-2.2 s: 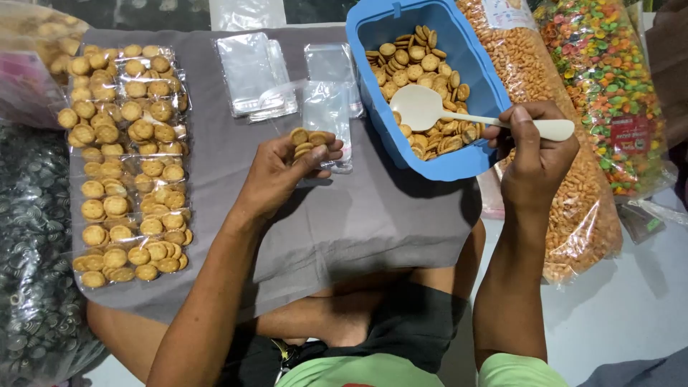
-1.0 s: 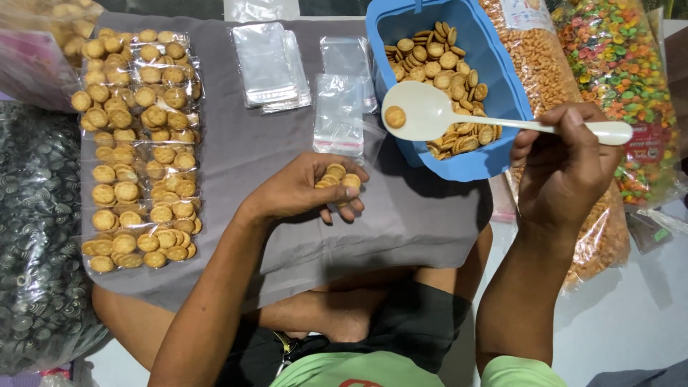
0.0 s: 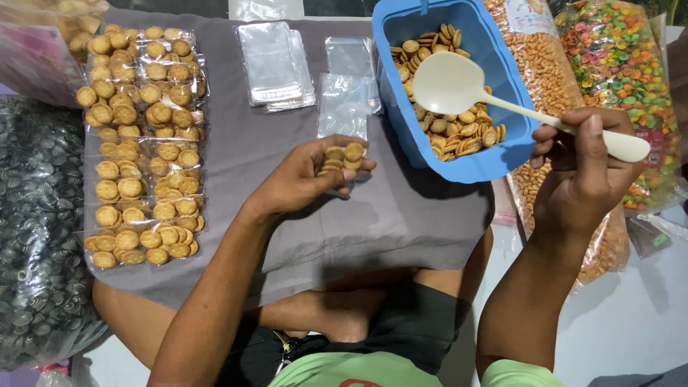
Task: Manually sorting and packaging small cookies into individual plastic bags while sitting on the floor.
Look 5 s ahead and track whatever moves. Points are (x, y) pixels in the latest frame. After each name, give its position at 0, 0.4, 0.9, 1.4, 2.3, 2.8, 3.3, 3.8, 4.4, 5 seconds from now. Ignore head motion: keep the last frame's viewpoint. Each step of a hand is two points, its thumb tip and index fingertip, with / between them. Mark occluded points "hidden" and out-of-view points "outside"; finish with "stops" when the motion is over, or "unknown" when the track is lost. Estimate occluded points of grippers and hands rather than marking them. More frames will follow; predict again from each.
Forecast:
white plastic spoon: (505, 104) (505, 105) (500, 111) (480, 119) (501, 117) (498, 119) (497, 114) (475, 106) (508, 107) (506, 106)
small clear bag of cookies: (342, 157) (340, 153) (339, 155) (341, 159) (336, 160) (335, 162) (340, 173) (349, 168) (321, 140) (333, 143)
left hand: (350, 175)/(363, 147) (324, 138)/(357, 133) (332, 140)/(353, 135) (337, 147)/(357, 137) (350, 171)/(361, 143) (352, 173)/(361, 142) (356, 189)/(372, 153) (349, 173)/(371, 147) (337, 165)/(345, 120) (332, 140)/(349, 116)
right hand: (595, 119)/(575, 118) (569, 116)/(555, 118) (559, 117)/(545, 121) (536, 115)/(524, 118) (571, 120)/(555, 118) (572, 119)/(559, 117) (592, 115)/(581, 113) (565, 121)/(549, 120) (593, 119)/(579, 117) (586, 117)/(569, 117)

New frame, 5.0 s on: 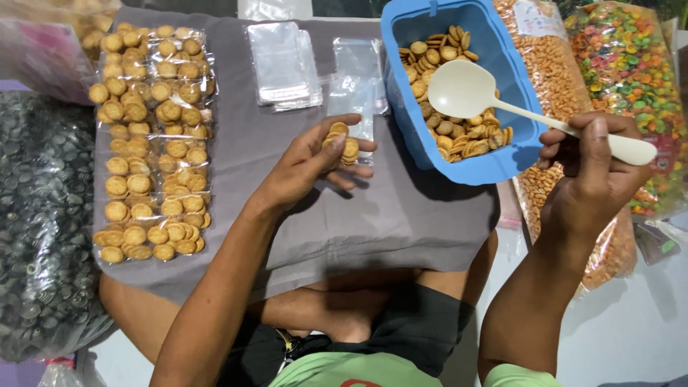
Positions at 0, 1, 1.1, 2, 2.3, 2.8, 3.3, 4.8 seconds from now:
white plastic spoon: (516, 110) (501, 120) (505, 126) (514, 115) (497, 117) (482, 121) (522, 109) (501, 120)
small clear bag of cookies: (342, 144) (342, 144) (342, 144) (355, 164) (357, 174) (355, 170) (344, 136) (341, 150)
left hand: (340, 140)/(358, 117) (353, 156)/(356, 134) (354, 159)/(354, 136) (360, 182)/(372, 144) (365, 195)/(381, 159) (363, 192)/(377, 154) (354, 155)/(356, 138) (360, 165)/(359, 137)
right hand: (597, 122)/(580, 122) (557, 121)/(543, 123) (565, 124)/(553, 126) (612, 120)/(598, 118) (589, 117)/(568, 116) (565, 127)/(550, 127) (607, 127)/(589, 125) (561, 116)/(547, 119)

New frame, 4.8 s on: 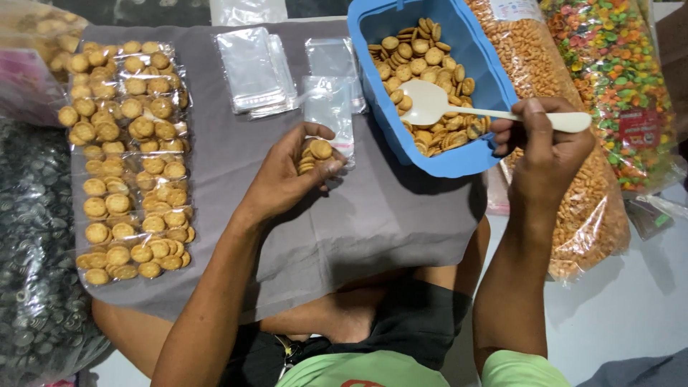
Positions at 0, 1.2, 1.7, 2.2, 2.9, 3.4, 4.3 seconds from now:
white plastic spoon: (473, 111) (494, 106) (485, 111) (479, 116) (483, 120) (471, 97) (466, 101)
small clear bag of cookies: (316, 153) (329, 168) (328, 170) (329, 172) (329, 173) (330, 173) (333, 182)
left hand: (337, 166)/(333, 138) (341, 191)/(351, 147) (342, 193)/(352, 151) (344, 194)/(353, 151) (342, 195)/(354, 153) (344, 195)/(355, 154) (346, 207)/(361, 161)
right hand: (531, 103)/(518, 107) (568, 103)/(554, 104) (551, 108)/(537, 107) (546, 106)/(534, 108) (557, 110)/(551, 107) (526, 97)/(515, 98) (546, 97)/(531, 93)

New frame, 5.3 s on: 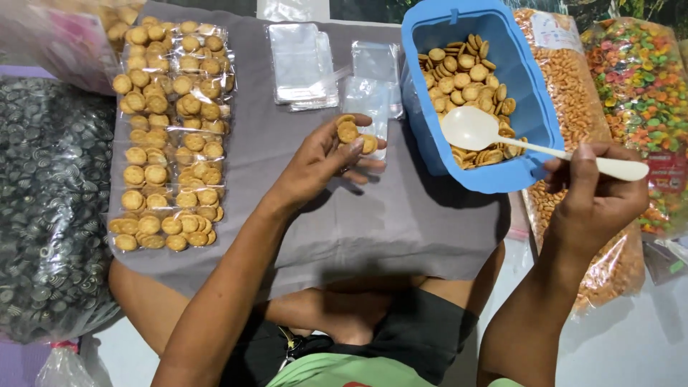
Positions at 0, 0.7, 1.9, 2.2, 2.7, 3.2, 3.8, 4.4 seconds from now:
white plastic spoon: (525, 145) (506, 147) stops
small clear bag of cookies: (354, 134) (345, 131) (332, 119) (334, 116) (330, 121) (324, 135) stops
left hand: (359, 144)/(367, 120) (353, 140)/(358, 123) (341, 136)/(330, 108) (335, 133)/(330, 109) (325, 131)/(321, 105) (317, 116)/(320, 115) (315, 112)/(319, 111) (318, 117)/(321, 107)
right hand: (586, 148)/(590, 150) (604, 223)/(601, 213) (330, 138)/(332, 109) (336, 129)/(340, 117) (336, 132)/(336, 115) (336, 114)/(329, 117) (339, 111)/(334, 112) (338, 114)/(331, 105)

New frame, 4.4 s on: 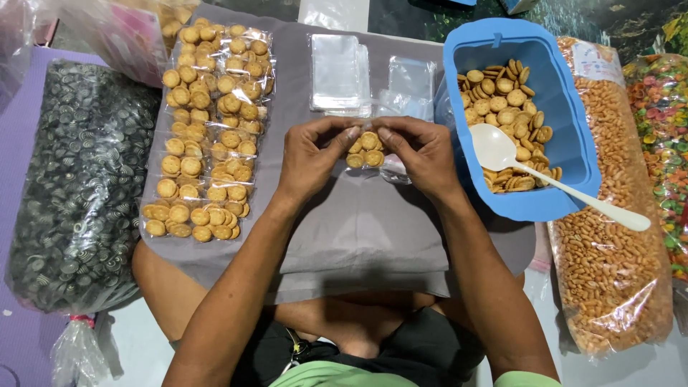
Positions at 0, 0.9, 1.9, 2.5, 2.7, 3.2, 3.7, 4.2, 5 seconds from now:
small clear bag of cookies: (365, 148) (361, 142) (367, 125) (371, 117) (372, 115) (374, 121) (314, 103) (169, 97) (196, 108)
left hand: (360, 132)/(363, 123) (338, 112)/(356, 110) (364, 138)/(337, 112) (355, 140)/(350, 121) (353, 138)/(349, 121) (354, 138)/(350, 125) (351, 152)/(349, 152) (349, 153)/(339, 154) (343, 162)/(341, 162)
right hand: (379, 130)/(373, 122) (380, 141)/(370, 134) (376, 130)/(381, 102) (396, 123)/(388, 109) (367, 139)/(374, 121) (370, 137)/(378, 123) (302, 121)/(307, 83) (164, 113)/(151, 88) (273, 82)/(264, 67)

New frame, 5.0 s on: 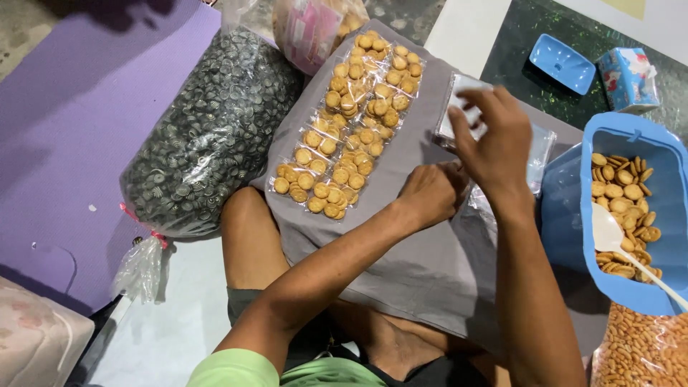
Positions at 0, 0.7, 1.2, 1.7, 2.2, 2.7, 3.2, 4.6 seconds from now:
white plastic spoon: (641, 267) (641, 267) (641, 267) (641, 267) (641, 267) (641, 267) (641, 267) (665, 276)
empty small clear bag: (519, 189) (519, 189) (519, 189) (519, 189) (519, 189) (519, 189) (584, 239) (561, 235)
left hand: (453, 194)/(451, 194) (469, 185)/(477, 178) (478, 203)/(499, 182) (499, 220)/(521, 197) (509, 224)/(527, 201) (505, 222)/(521, 212) (533, 186)/(554, 209) (546, 236)/(543, 229)
right hand: (452, 110)/(454, 97) (496, 226)/(500, 226) (501, 211)/(508, 205) (519, 228)/(526, 232) (530, 229)/(535, 231) (543, 240)/(548, 239) (600, 247)/(609, 235) outside

